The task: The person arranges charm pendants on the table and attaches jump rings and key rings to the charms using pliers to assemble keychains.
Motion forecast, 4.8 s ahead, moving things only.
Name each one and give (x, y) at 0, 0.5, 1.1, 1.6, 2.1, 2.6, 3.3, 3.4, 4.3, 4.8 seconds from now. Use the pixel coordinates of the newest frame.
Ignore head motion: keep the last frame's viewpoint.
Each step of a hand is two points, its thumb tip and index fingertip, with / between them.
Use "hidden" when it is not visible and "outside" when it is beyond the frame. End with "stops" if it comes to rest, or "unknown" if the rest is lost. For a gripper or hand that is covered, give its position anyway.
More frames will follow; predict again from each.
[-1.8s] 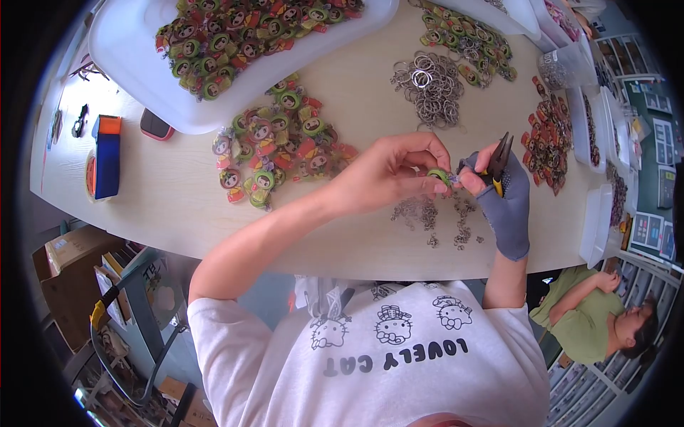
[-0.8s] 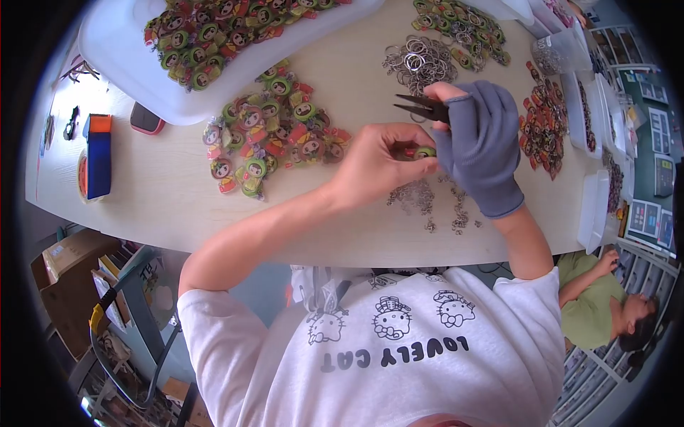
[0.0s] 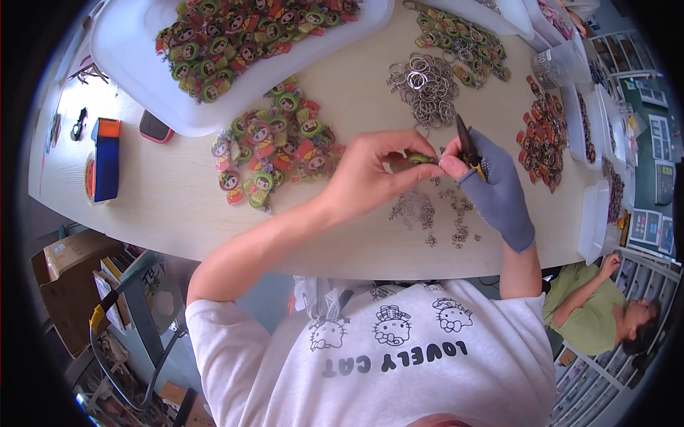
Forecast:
yellow-handled pliers: (470, 152) (464, 85) (479, 82) (491, 108) (496, 125) (456, 167) (449, 172) (460, 160) (451, 142) (404, 142)
green cartoon charm: (417, 159) (408, 150) (404, 143) (400, 141) (398, 135) (371, 140) (374, 147) (375, 144) (380, 117) hidden
silver key ring with chain: hidden hidden (451, 91) (457, 123) (461, 138) hidden hidden hidden hidden hidden
left hand: (439, 174)/(435, 164) (427, 161)/(425, 152) (420, 151)/(421, 139) (419, 151)/(416, 140) (413, 143)/(413, 132) (407, 159)/(403, 136) (410, 157)/(410, 136) (414, 155)/(416, 126) (389, 117)/(390, 94) (372, 125)/(376, 105)
right hand: (447, 161)/(447, 160) (450, 89)/(461, 79) (464, 89)/(463, 91) (476, 120)/(467, 118) (478, 137)/(469, 131) (454, 186)/(457, 155) (462, 185)/(471, 174) (478, 171)/(486, 164) (444, 154)/(461, 135) (412, 163)/(429, 135)

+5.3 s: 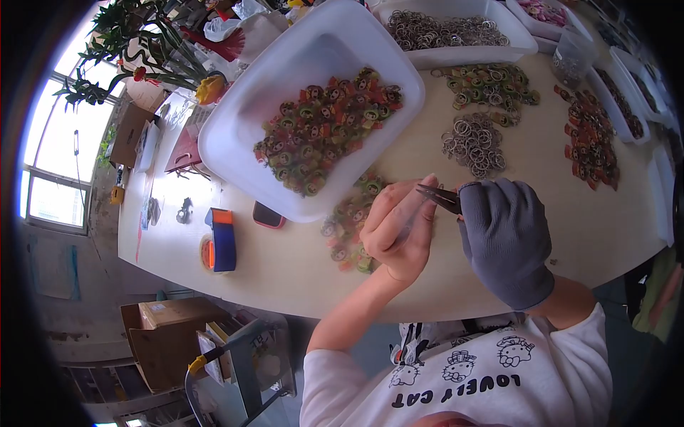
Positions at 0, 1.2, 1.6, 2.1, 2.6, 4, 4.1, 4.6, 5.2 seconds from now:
yellow-handled pliers: (451, 202) (478, 197) (496, 182) (487, 189) (485, 188) (506, 135) (510, 124) (568, 161) (531, 195)
green cartoon charm: hidden hidden (439, 185) (439, 205) (437, 206) hidden hidden hidden hidden
pile of silver key rings: (474, 145) (474, 145) (474, 145) (474, 145) (474, 145) (478, 166) (480, 161) (457, 153) (457, 153)
pile of small jump rings: (488, 243) (488, 243) (488, 243) (488, 243) (488, 243) (488, 243) (488, 243) (488, 243) (524, 240)
left hand: (435, 199)/(425, 183) (440, 190)/(442, 172) (445, 190)/(447, 172) (456, 205)/(457, 185) (452, 201)/(452, 182) (481, 181)/(478, 136) (488, 186)/(492, 138) (502, 191)/(509, 158) (510, 255)/(503, 212)
right hand: (468, 209)/(471, 202) (482, 217)/(488, 196) (499, 198)/(496, 168) (494, 199)/(493, 176) (488, 195)/(485, 172) (508, 152)/(501, 136) (515, 139)/(511, 125) (564, 169)/(553, 147) (531, 210)/(514, 202)

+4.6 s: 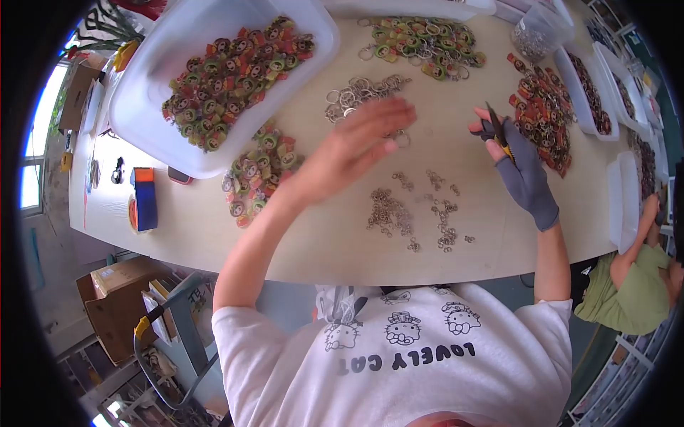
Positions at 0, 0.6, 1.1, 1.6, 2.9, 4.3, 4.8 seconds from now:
yellow-handled pliers: (499, 133) (442, 165) (525, 180) (532, 206) (441, 204) (400, 131) (412, 139)
pile of small jump rings: (413, 211) (419, 217) (440, 226) (420, 208) (404, 219) stops
green cartoon charm: hidden hidden hidden hidden (360, 152) (368, 167) (360, 175)
left hand: (399, 156)/(415, 119) (405, 229)/(403, 178) (430, 251)/(445, 201) (438, 276)/(461, 229) (360, 156)/(366, 138) (369, 174)/(367, 158) (372, 179)/(373, 170)
right hand: (492, 142)/(482, 114) (438, 182)/(419, 169) (522, 192)/(506, 177) (524, 216)/(514, 198) (439, 213)/(443, 196) (382, 160)/(384, 152) (396, 161)/(397, 152)

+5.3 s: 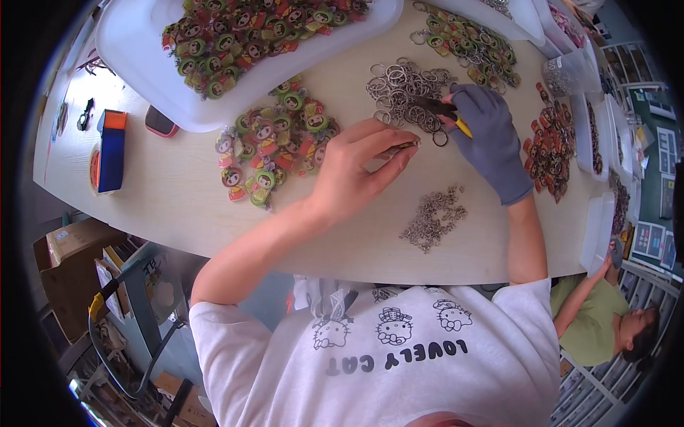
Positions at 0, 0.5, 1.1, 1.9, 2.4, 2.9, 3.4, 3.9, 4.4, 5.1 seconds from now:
yellow-handled pliers: (445, 110) (479, 93) (473, 103) (443, 154) (438, 162) (532, 160) (515, 193) (465, 184) (488, 161) (483, 159)
green cartoon charm: (397, 148) (396, 145) (398, 147) hidden hidden (503, 140) hidden hidden hidden hidden
silver key ring with chain: hidden (450, 107) (440, 123) hidden hidden (524, 145) hidden hidden hidden hidden
green cartoon charm: hidden hidden hidden hidden hidden hidden hidden (418, 146) (437, 173) (415, 173)
left hand: (404, 151)/(413, 138) (400, 150)/(409, 136) (402, 153)/(409, 137) (390, 147)/(397, 126) (392, 156)/(398, 132) (334, 125)/(354, 78) (306, 164)/(319, 146) (425, 158)/(431, 147) (445, 186)/(443, 179) (427, 184)/(429, 174)
right hand: (446, 122)/(448, 101) (462, 105)/(457, 99) (460, 118)/(447, 113) (434, 167)/(447, 141) (433, 175)/(448, 154) (521, 165)/(533, 156) (503, 196)/(512, 192) (463, 191)/(470, 177) (461, 180)/(466, 167) (459, 170)/(467, 165)

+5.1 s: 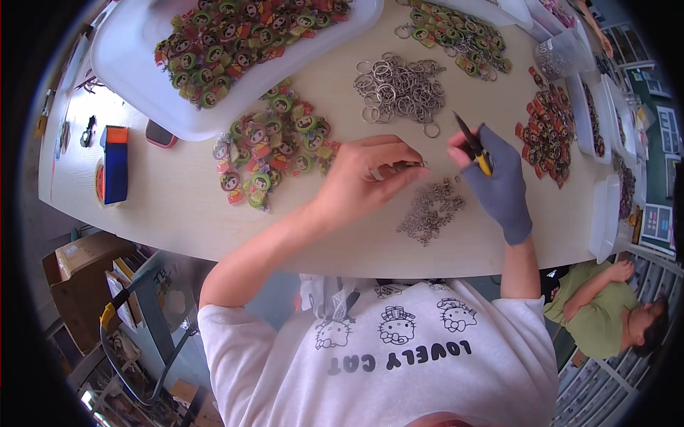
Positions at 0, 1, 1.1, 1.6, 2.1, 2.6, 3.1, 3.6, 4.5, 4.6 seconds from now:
yellow-handled pliers: (473, 145) (473, 126) (474, 126) (482, 135) (427, 165) (432, 176) (553, 157) (475, 178) (475, 161) (484, 160)
green cartoon charm: (404, 164) (410, 155) (410, 155) (399, 148) (364, 144) (370, 151) hidden hidden hidden hidden
green cartoon charm: hidden hidden hidden hidden hidden hidden hidden (355, 115) (408, 154) (408, 154)
left hand: (417, 174)/(418, 164) (407, 165)/(413, 148) (407, 165)/(413, 148) (403, 157)/(407, 136) (386, 157)/(394, 133) (399, 169)/(406, 142) (313, 166)/(341, 140) (353, 133)/(354, 110) (414, 153)/(412, 148) (414, 153)/(412, 148)
right hand: (449, 158)/(457, 152) (459, 140)/(444, 135) (460, 141)/(445, 136) (461, 152)/(453, 145) (425, 180)/(437, 157) (434, 190)/(444, 173) (549, 162)/(560, 153) (469, 186)/(478, 173) (471, 167)/(480, 155) (473, 168)/(481, 156)

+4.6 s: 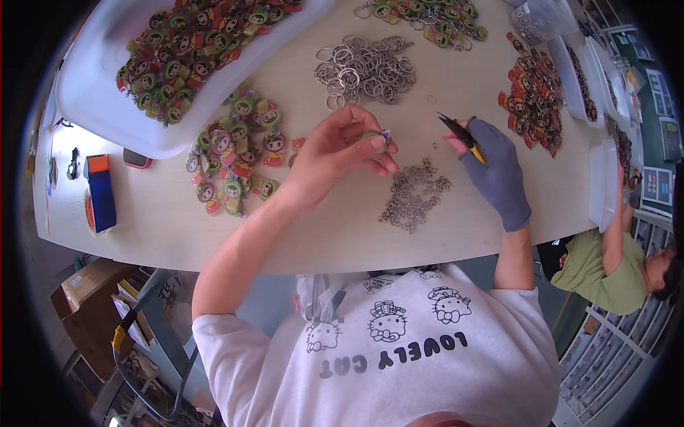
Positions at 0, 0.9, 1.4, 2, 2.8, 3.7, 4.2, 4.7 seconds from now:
yellow-handled pliers: (464, 136) (432, 135) (437, 126) (434, 126) (420, 67) (417, 102) (423, 95) (426, 96)
green cartoon charm: (375, 140) (378, 150) (383, 163) (389, 168) (348, 146) stops
left hand: (380, 137)/(379, 132) (389, 157)/(389, 140) (379, 140)/(388, 150) (383, 146)/(396, 152) (367, 141)/(369, 132) (361, 140)/(361, 128) (363, 144)/(361, 132) (362, 145)/(360, 134)
right hand: (453, 145)/(461, 131) (411, 151)/(419, 121) (413, 152)/(422, 124) (414, 152)/(421, 125) (409, 78)/(416, 60) (403, 114)/(409, 101) (398, 109)/(402, 98) (394, 110)/(401, 94)

